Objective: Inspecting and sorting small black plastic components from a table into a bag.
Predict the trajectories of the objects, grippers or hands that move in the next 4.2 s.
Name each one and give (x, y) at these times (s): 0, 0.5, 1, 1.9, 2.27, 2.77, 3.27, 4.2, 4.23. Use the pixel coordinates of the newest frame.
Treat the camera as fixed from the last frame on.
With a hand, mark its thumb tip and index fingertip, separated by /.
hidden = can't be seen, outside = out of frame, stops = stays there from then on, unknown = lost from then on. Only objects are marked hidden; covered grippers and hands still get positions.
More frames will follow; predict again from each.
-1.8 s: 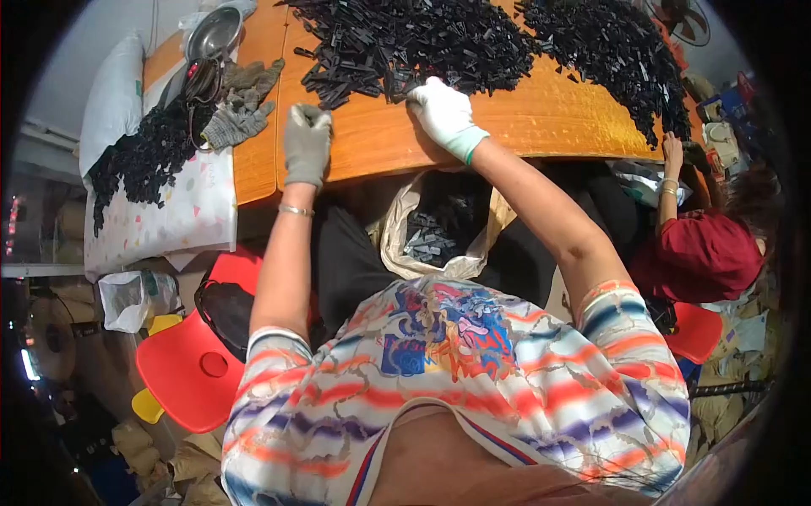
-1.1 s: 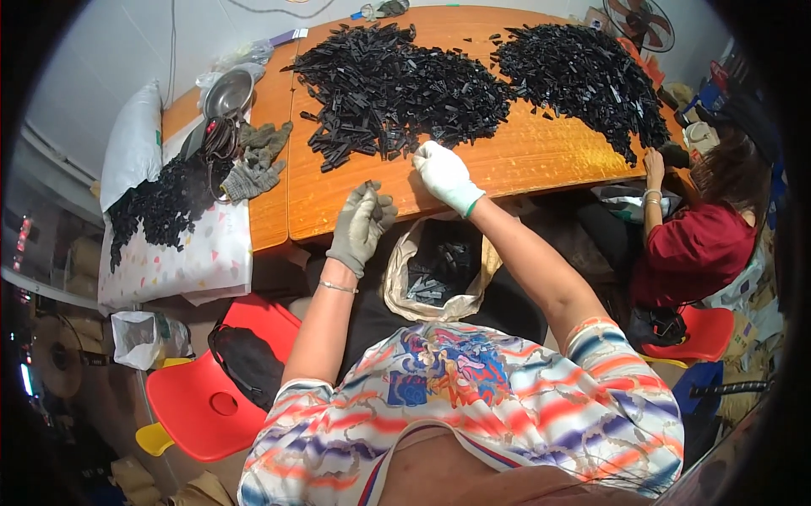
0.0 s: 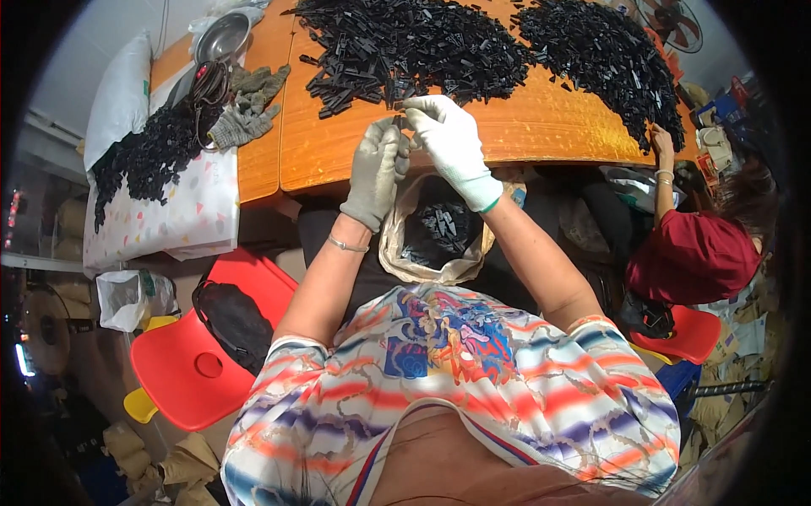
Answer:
black plastic clip piece: (397, 121) hidden hidden (436, 190) hidden hidden hidden hidden hidden
black plastic clip piece: hidden hidden hidden hidden hidden hidden (369, 81) (388, 107) (389, 106)
left hand: (391, 128)/(401, 123) (395, 133)/(402, 133) (397, 134)/(400, 147) (430, 198)/(435, 197) (390, 118)/(396, 107) (384, 94)/(387, 87) (383, 80)/(379, 67) (384, 115)/(395, 109) (386, 116)/(395, 110)
right hand: (412, 111)/(408, 107) (404, 131)/(405, 123) (408, 143)/(413, 138) (428, 162)/(438, 168) (427, 101)/(419, 95) (436, 109)/(429, 104) (424, 100)/(424, 102) (397, 101)/(398, 91) (398, 102)/(398, 92)

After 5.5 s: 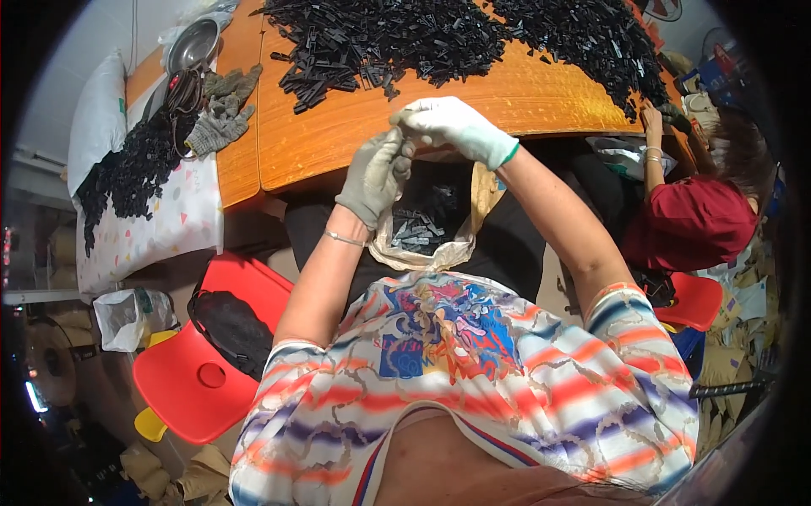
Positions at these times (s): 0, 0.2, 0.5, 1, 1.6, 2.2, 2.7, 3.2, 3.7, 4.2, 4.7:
black plastic clip piece: (404, 134) (409, 151) hidden hidden hidden hidden hidden hidden hidden hidden hidden
black plastic clip piece: hidden hidden hidden hidden (319, 104) (346, 107) (351, 114) (374, 125) (397, 137) hidden hidden
left hand: (392, 129)/(401, 135) (399, 143)/(413, 153) (405, 187)/(405, 168) (311, 97)/(300, 92) (322, 116)/(321, 109) (341, 118)/(352, 113) (350, 124)/(358, 123) (362, 110)/(374, 120) (388, 136)/(399, 143) (401, 178)/(400, 162) (341, 91)/(330, 87)
right hand: (407, 114)/(399, 120) (404, 135)/(409, 145) (395, 103)/(392, 97) (399, 103)/(400, 96) (364, 104)/(357, 100) (354, 97)/(350, 88) (359, 115)/(360, 106) (374, 112)/(382, 108) (398, 123)/(393, 133) (395, 94)/(387, 88) (393, 88)/(393, 86)

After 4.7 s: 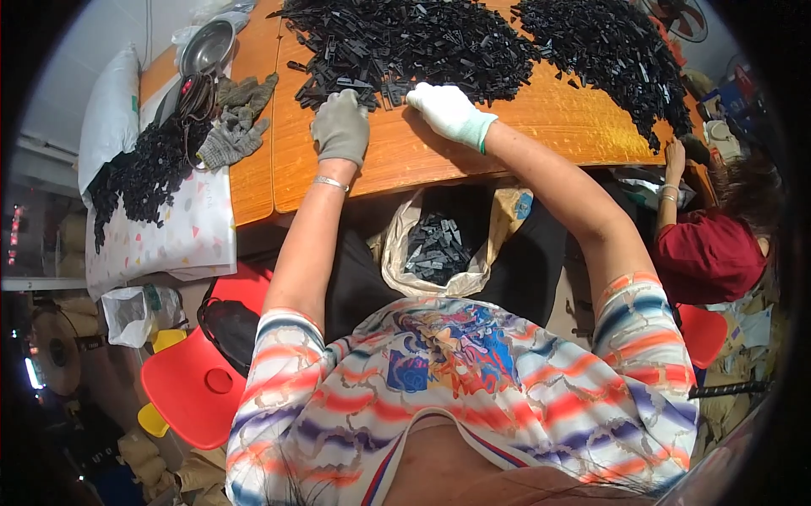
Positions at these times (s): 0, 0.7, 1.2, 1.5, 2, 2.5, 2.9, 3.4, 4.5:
black plastic clip piece: hidden (393, 134) (377, 135) (369, 125) (375, 129) (392, 143) (405, 153) (420, 166) hidden
left hand: (363, 107)/(351, 101) (404, 146)/(398, 123) (385, 132)/(382, 117) (362, 128)/(379, 123) (369, 137)/(381, 134) (380, 141)/(389, 145) (403, 136)/(409, 149) (412, 165)/(424, 176) (330, 125)/(325, 117)
right hand: (417, 108)/(416, 105) (406, 122)/(396, 119) (419, 129)/(404, 128) (401, 126)/(389, 114) (387, 127)/(383, 113) (395, 151)/(401, 143) (415, 139)/(419, 134) (421, 154)/(415, 162) (413, 117)/(413, 114)

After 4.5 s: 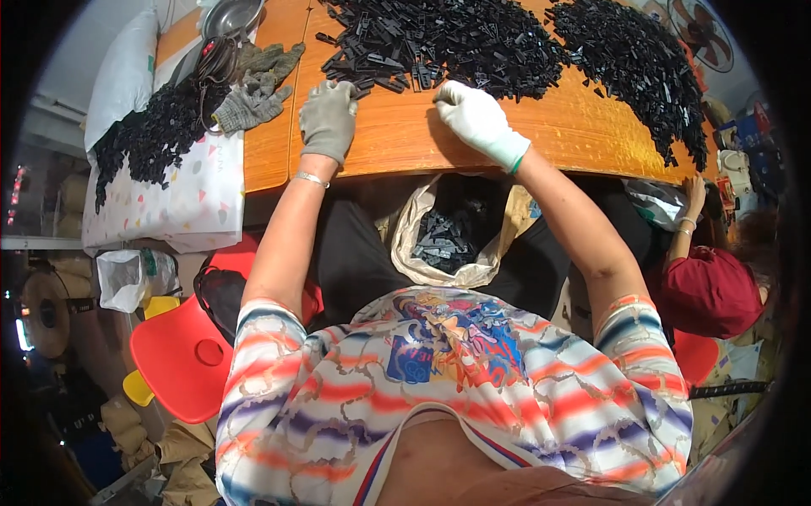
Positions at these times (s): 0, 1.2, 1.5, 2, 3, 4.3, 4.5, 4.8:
black plastic clip piece: hidden (399, 114) (405, 116) (421, 137) (446, 173) hidden hidden hidden
black plastic clip piece: hidden hidden hidden hidden hidden (400, 96) (402, 99) (419, 109)
left hand: (352, 101)/(348, 93) (391, 121)/(402, 121) (401, 129)/(406, 125) (402, 140)/(408, 138) (437, 177)/(443, 182) (391, 94)/(388, 87) (398, 104)/(390, 95) (426, 115)/(423, 108)
right hand: (440, 103)/(439, 100) (418, 106)/(412, 91) (418, 115)/(418, 98) (417, 143)/(424, 135) (467, 161)/(450, 164) (448, 105)/(448, 100) (452, 111)/(451, 105) (435, 112)/(433, 101)

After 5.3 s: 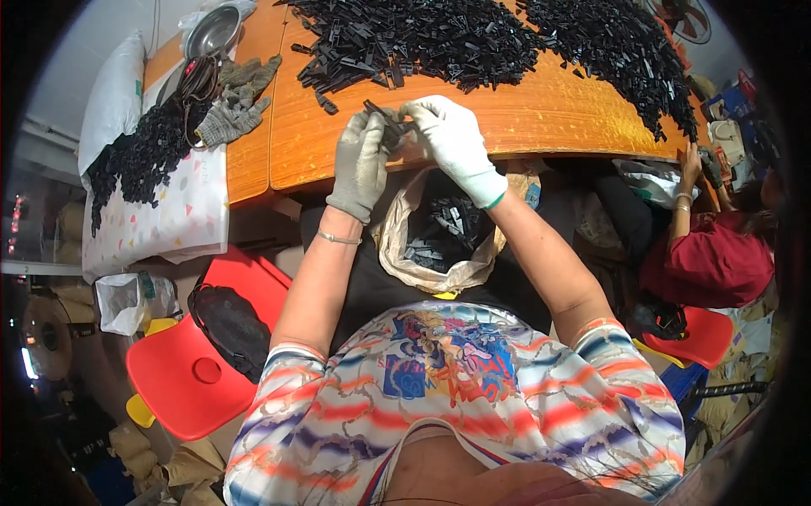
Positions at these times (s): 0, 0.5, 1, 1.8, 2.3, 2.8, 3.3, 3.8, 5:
black plastic clip piece: (378, 113) (390, 128) (392, 127) (415, 138) (430, 146) hidden hidden hidden hidden
left hand: (377, 116)/(388, 111) (384, 133)/(397, 128) (387, 137)/(397, 130) (408, 132)/(420, 147) (421, 152)/(426, 156) (428, 205)/(430, 192) (365, 83)/(372, 74) (379, 107)/(374, 96) (380, 124)/(396, 116)
right hand: (412, 110)/(406, 111) (405, 104)/(398, 110) (399, 110)/(398, 111) (421, 144)/(426, 138) (449, 133)/(437, 140) (432, 119)/(437, 121) (418, 84)/(419, 84) (412, 95)/(413, 89) (417, 116)/(403, 114)

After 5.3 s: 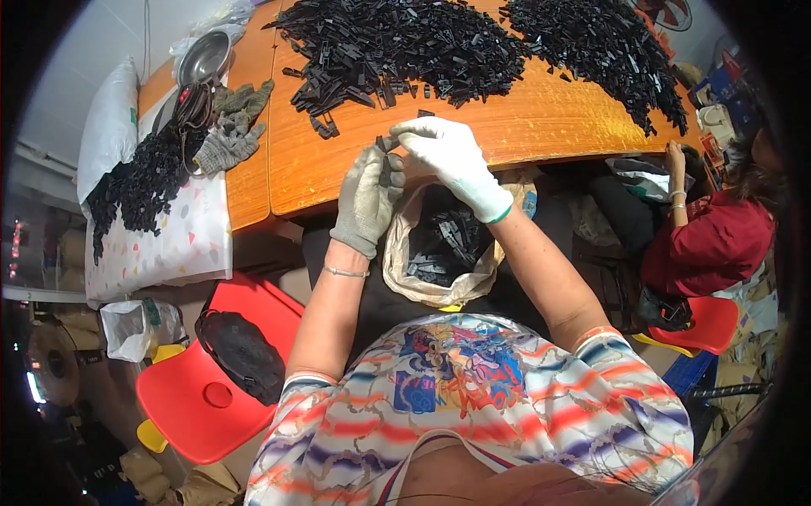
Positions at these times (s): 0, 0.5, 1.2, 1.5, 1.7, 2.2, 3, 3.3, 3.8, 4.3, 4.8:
black plastic clip piece: (381, 145) (388, 146) hidden hidden hidden (417, 163) hidden hidden hidden hidden hidden
black plastic clip piece: hidden hidden hidden hidden hidden hidden hidden hidden (315, 126) (333, 148) (409, 175)
left hand: (374, 150)/(389, 144) (378, 151)/(393, 150) (379, 155)/(390, 166) (377, 162)/(384, 179) (386, 162)/(394, 178) (406, 171)/(417, 181) (387, 198)/(386, 180) (318, 126)/(315, 118) (318, 131)/(315, 123) (341, 157)/(332, 145) (405, 186)/(417, 175)
right hand: (409, 135)/(399, 126) (400, 135)/(397, 128) (392, 160)/(395, 150) (392, 171)/(395, 163) (401, 175)/(407, 168) (438, 156)/(427, 158) (411, 110)/(426, 109) (413, 111)/(423, 105) (431, 145)/(436, 141) (466, 203)/(458, 191) (440, 177)/(433, 165)

